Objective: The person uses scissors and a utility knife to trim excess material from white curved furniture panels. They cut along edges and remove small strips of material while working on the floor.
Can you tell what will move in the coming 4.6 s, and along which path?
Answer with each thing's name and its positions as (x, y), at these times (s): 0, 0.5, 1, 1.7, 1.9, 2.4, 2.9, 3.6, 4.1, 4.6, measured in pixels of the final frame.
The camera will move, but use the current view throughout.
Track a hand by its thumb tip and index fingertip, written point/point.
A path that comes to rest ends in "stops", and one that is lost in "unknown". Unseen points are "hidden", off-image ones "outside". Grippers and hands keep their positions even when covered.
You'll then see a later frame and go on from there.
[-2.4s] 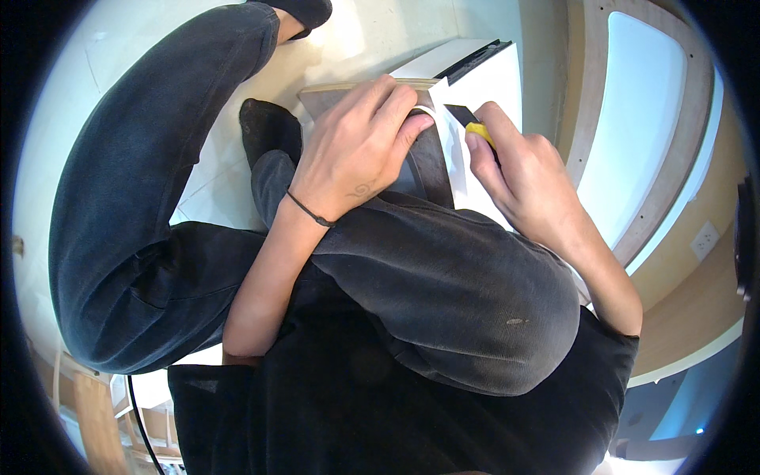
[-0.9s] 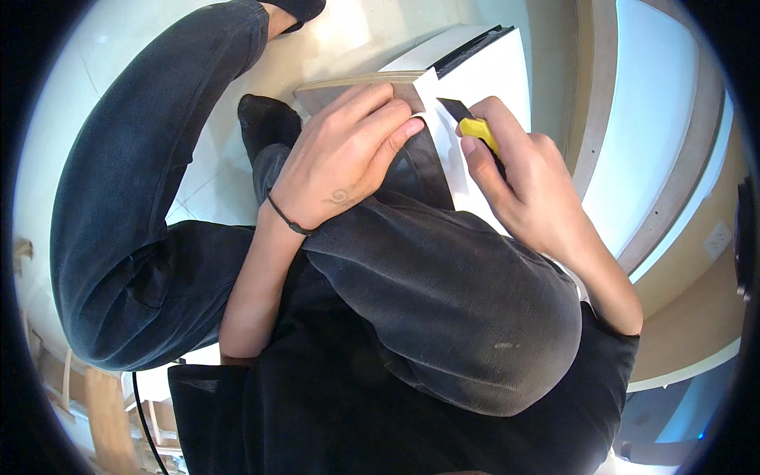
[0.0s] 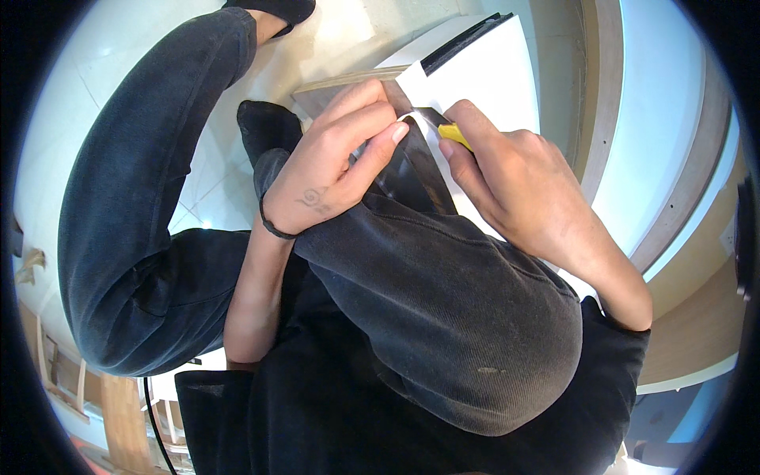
yellow utility knife: (451, 133) (450, 129) (441, 124) (459, 136) (458, 135) (445, 128) (461, 143) (527, 172) (507, 200) (492, 219)
thin white edge trim strip: (408, 115) (409, 116) (411, 122) (416, 118) (415, 119) (411, 127) (415, 129) (420, 119) (410, 122) (410, 122)
left hand: (401, 132)/(387, 137) (407, 136)/(383, 148) (405, 145)/(379, 151) (415, 138)/(392, 142) (415, 137)/(391, 144) (408, 144)/(385, 151) (409, 150)/(383, 158) (410, 131)/(395, 124) (39, 320)/(36, 301) (183, 265)/(186, 268)
right hand: (453, 149)/(458, 137) (451, 150)/(457, 127) (447, 144)/(450, 117) (462, 154)/(468, 138) (460, 156)/(467, 137) (447, 150)/(454, 127) (460, 161)/(468, 145) (509, 174)/(519, 155) (467, 213)/(490, 196) (487, 221)/(490, 205)

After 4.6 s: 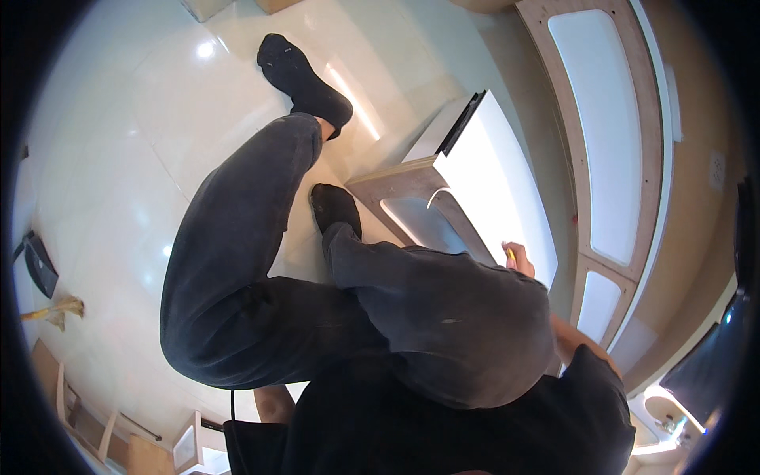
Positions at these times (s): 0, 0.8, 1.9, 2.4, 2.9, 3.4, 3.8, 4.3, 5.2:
yellow utility knife: (511, 254) (514, 254) (505, 253) (484, 224) (483, 215) (476, 214) (473, 216) stops
thin white edge trim strip: (435, 194) (435, 194) (446, 192) (443, 198) (445, 199) (447, 200) (446, 208) (447, 215) (448, 218)
left hand: (245, 341)/(248, 344) (236, 347)/(237, 349) (433, 174)/(434, 200) (426, 190)/(434, 208) (438, 188)/(440, 199) (425, 215)/(434, 207) (436, 221)/(436, 217) (435, 226)/(436, 225) (438, 230)/(440, 233)
right hand: (506, 256)/(507, 244) (514, 257)/(514, 248) (494, 260)/(504, 244) (485, 236)/(486, 221) (477, 225)/(478, 210) (476, 225)/(480, 214) (478, 227)/(478, 211) (480, 235)/(483, 219) (477, 232)/(478, 212)

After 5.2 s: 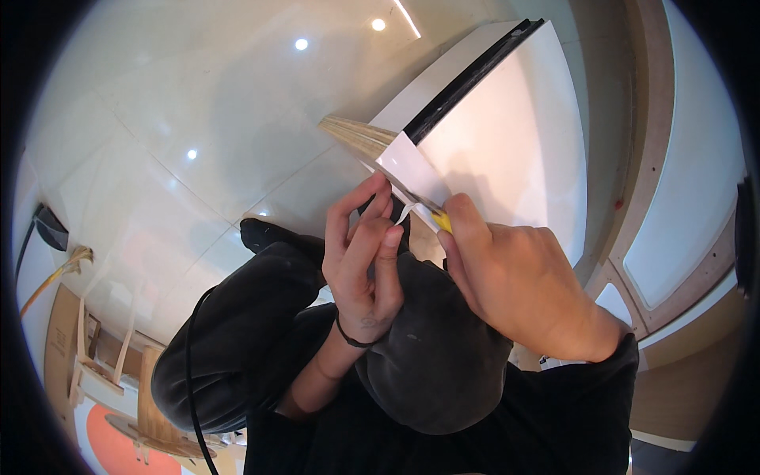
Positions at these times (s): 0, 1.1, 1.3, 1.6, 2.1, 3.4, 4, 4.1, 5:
yellow utility knife: (442, 221) (455, 232) (453, 231) (451, 237) (461, 242) (449, 236) (506, 234) (494, 242) (488, 221)
thin white edge trim strip: (404, 214) (411, 209) (413, 211) (411, 216) (412, 221) (414, 221) (411, 219) (411, 219) (416, 183)
left hand: (389, 225)/(395, 227) (411, 225)/(404, 223) (413, 225)/(408, 225) (408, 227)/(401, 233) (408, 233)/(405, 252) (404, 235)/(397, 271) (403, 221)/(390, 200) (407, 219)/(398, 195) (398, 191)/(396, 177)
right hand: (446, 245)/(456, 215) (452, 253)/(466, 233) (453, 251)/(464, 225) (466, 260)/(466, 225) (463, 256)/(461, 224) (458, 257)/(464, 231) (482, 251)/(487, 222) (477, 252)/(482, 227) (479, 232)/(473, 222)

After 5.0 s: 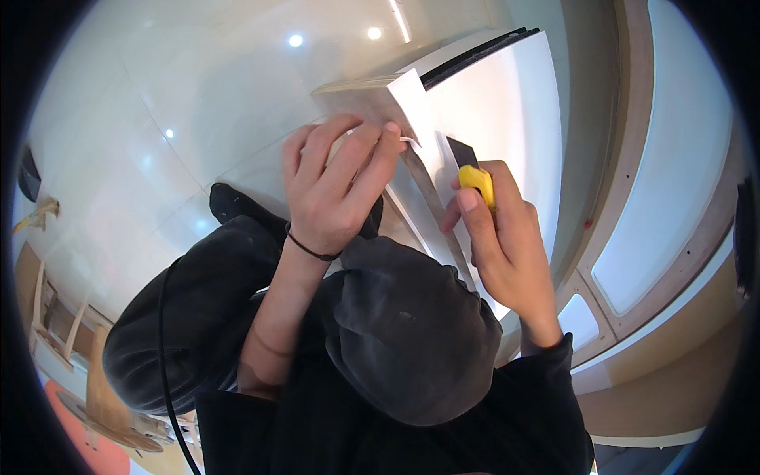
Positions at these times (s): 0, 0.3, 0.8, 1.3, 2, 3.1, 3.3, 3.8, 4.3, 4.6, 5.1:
yellow utility knife: (475, 182) (467, 171) (463, 168) (458, 171) (421, 161) (415, 168) (412, 161) (417, 171) (426, 181) (418, 176) (488, 185)
thin white edge trim strip: (407, 140) (416, 146) (429, 147) (419, 151) (394, 157) (386, 161) (387, 163) (391, 173) (383, 173) (390, 184) (387, 178)
left hand: (387, 149)/(389, 131) (412, 162)/(408, 152) (427, 164)/(412, 161) (412, 170)/(399, 167) (390, 178)/(381, 174) (382, 182)/(375, 180) (383, 184)/(378, 180) (384, 194)/(378, 192) (374, 196)/(375, 196) (380, 207)/(383, 203) (393, 190)/(380, 173)
right hand: (468, 187)/(459, 187) (455, 182)/(461, 172) (458, 184)/(474, 177) (451, 185)/(464, 173) (417, 180)/(433, 170) (406, 189)/(427, 180) (407, 182)/(430, 177) (411, 188)/(433, 183) (417, 199)/(436, 194) (417, 197)/(434, 189) (469, 196)/(479, 176)

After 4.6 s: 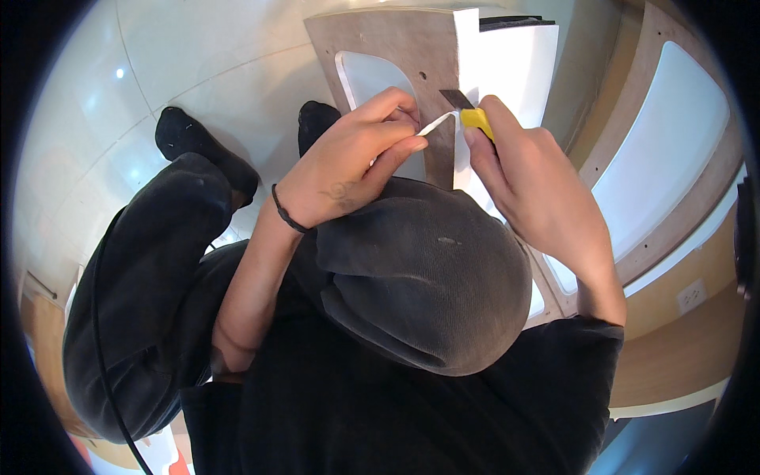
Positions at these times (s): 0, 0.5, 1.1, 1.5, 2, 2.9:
yellow utility knife: (475, 120) (530, 145) (494, 144) (484, 138) (486, 138) (481, 130)
thin white edge trim strip: (436, 122) (461, 117) (470, 115) (467, 114) (458, 111) (461, 125)
left hand: (424, 144)/(413, 142) (446, 128)/(430, 108) (451, 117)/(431, 120) (450, 122)/(433, 126) (449, 120)/(429, 127) (447, 135)/(423, 138)
right hand: (474, 140)/(485, 136) (516, 150)/(520, 135) (486, 152)/(487, 143) (480, 155)/(487, 138) (481, 155)/(491, 145) (479, 149)/(489, 140)

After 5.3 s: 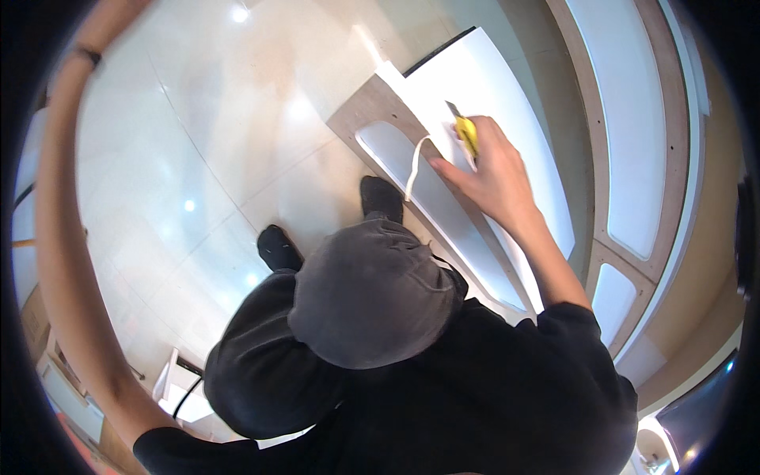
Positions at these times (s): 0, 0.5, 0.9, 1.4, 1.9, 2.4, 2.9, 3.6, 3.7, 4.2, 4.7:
yellow utility knife: (467, 132) (518, 248) (510, 259) (466, 289) (447, 209) (427, 163) (431, 165) (433, 161) (431, 162) (434, 163) (431, 157)
white drawer with wooden front panel: (463, 178) (469, 183) (470, 210) (424, 217) (433, 194) stops
thin white edge trim strip: (414, 164) (414, 164) (414, 164) (414, 164) (394, 161) (397, 145) stops
left hand: outside (343, 120)/(339, 81) (354, 103)/(355, 79) (349, 108)/(352, 82) (393, 169)/(386, 167) (397, 160)/(391, 162) (400, 162)/(393, 162) (401, 161)/(399, 174) stops
right hand: (437, 160)/(466, 127) (491, 251)/(515, 256) (484, 260)/(505, 270) (439, 290)/(462, 300) (446, 222)/(451, 214) (425, 172)/(436, 174) (431, 176)/(439, 174) (434, 174)/(446, 174) (433, 176)/(445, 174) (432, 174)/(444, 174) (428, 168)/(439, 169)

